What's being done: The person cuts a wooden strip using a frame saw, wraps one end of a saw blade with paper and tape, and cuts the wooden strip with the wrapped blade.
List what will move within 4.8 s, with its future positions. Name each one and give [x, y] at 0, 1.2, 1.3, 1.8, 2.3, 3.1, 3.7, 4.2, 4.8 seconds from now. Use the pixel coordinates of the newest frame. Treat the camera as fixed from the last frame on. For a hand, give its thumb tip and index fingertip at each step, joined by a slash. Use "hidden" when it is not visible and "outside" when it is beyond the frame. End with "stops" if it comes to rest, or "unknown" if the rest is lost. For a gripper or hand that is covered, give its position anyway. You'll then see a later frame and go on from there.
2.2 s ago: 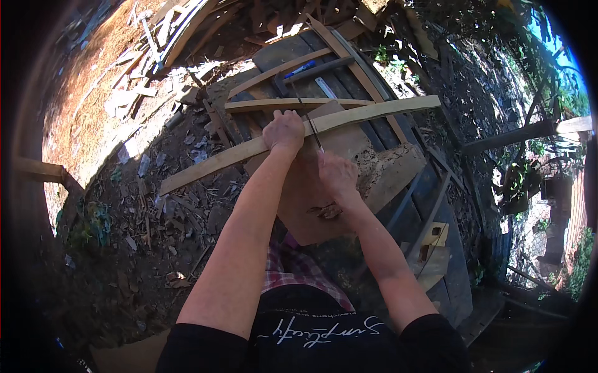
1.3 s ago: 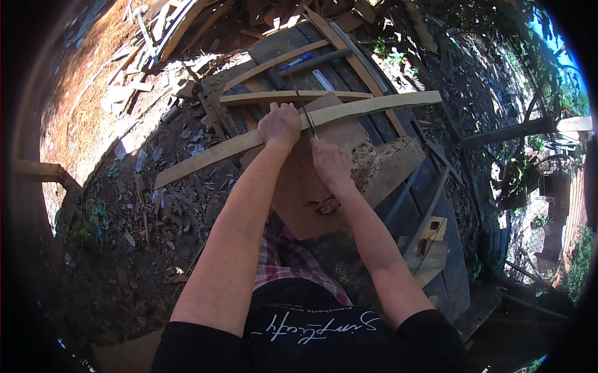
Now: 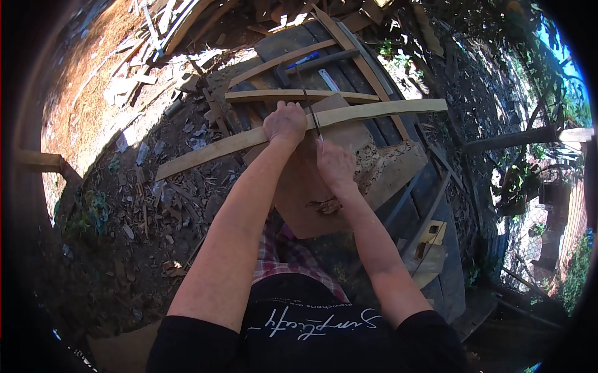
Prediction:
saw blade with wrapped handle: [312, 116] [322, 142] [314, 116] [301, 90] [319, 123] [315, 108] [325, 142] [324, 140] [318, 118]
left hand: [297, 105]/[291, 112] [298, 105]/[292, 112] [297, 105]/[292, 112] [298, 104]/[292, 112] [298, 105]/[292, 112] [308, 135]/[305, 124] [305, 138]/[303, 127] stops
right hand: [320, 146]/[327, 156] [327, 164]/[334, 175] [321, 148]/[329, 158] [314, 128]/[322, 138] [326, 152]/[333, 160] [323, 144]/[331, 149] [330, 164]/[336, 167] [328, 163]/[334, 169] [324, 153]/[332, 157]

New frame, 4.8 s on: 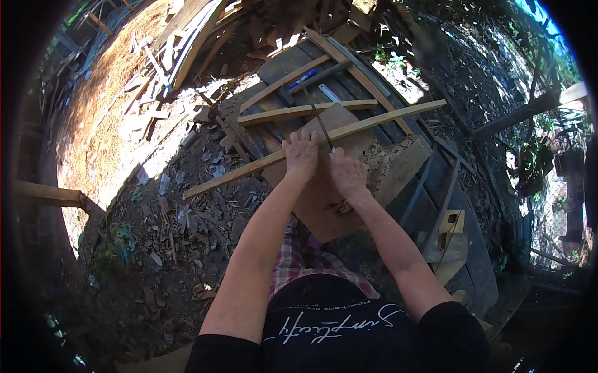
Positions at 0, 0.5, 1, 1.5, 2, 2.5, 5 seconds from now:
long pale wooden strip: [319, 139] [316, 140] [308, 142] [297, 142] [304, 144] [295, 151] hidden
saw blade with wrapped handle: [323, 128] [331, 150] [348, 176] [358, 146] [360, 140] [369, 162] hidden
left hand: [313, 149]/[313, 138] [314, 148]/[314, 138] [325, 142]/[323, 131] [325, 146]/[330, 123] [328, 145]/[322, 120] [314, 158]/[309, 134] [194, 269]/[191, 266]
right hand: [333, 158]/[341, 161] [339, 170]/[345, 174] [361, 207]/[363, 198] [366, 178]/[367, 174] [368, 165]/[373, 161] [368, 173]/[373, 178] unknown

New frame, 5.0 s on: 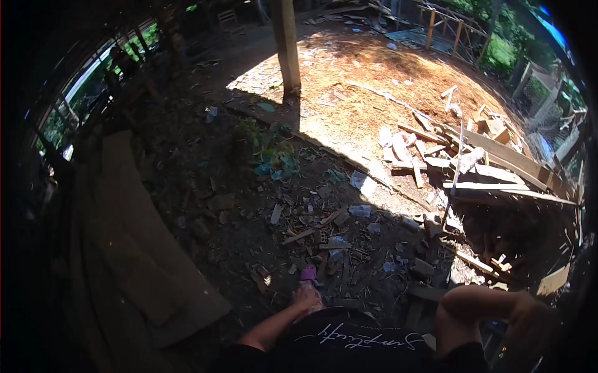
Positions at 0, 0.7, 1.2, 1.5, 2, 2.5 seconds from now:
left hand: [316, 300]/[314, 292] [283, 251]/[285, 245] [312, 248]/[314, 246] [326, 238]/[327, 237] [318, 245]/[321, 241] [299, 101]/[301, 105]

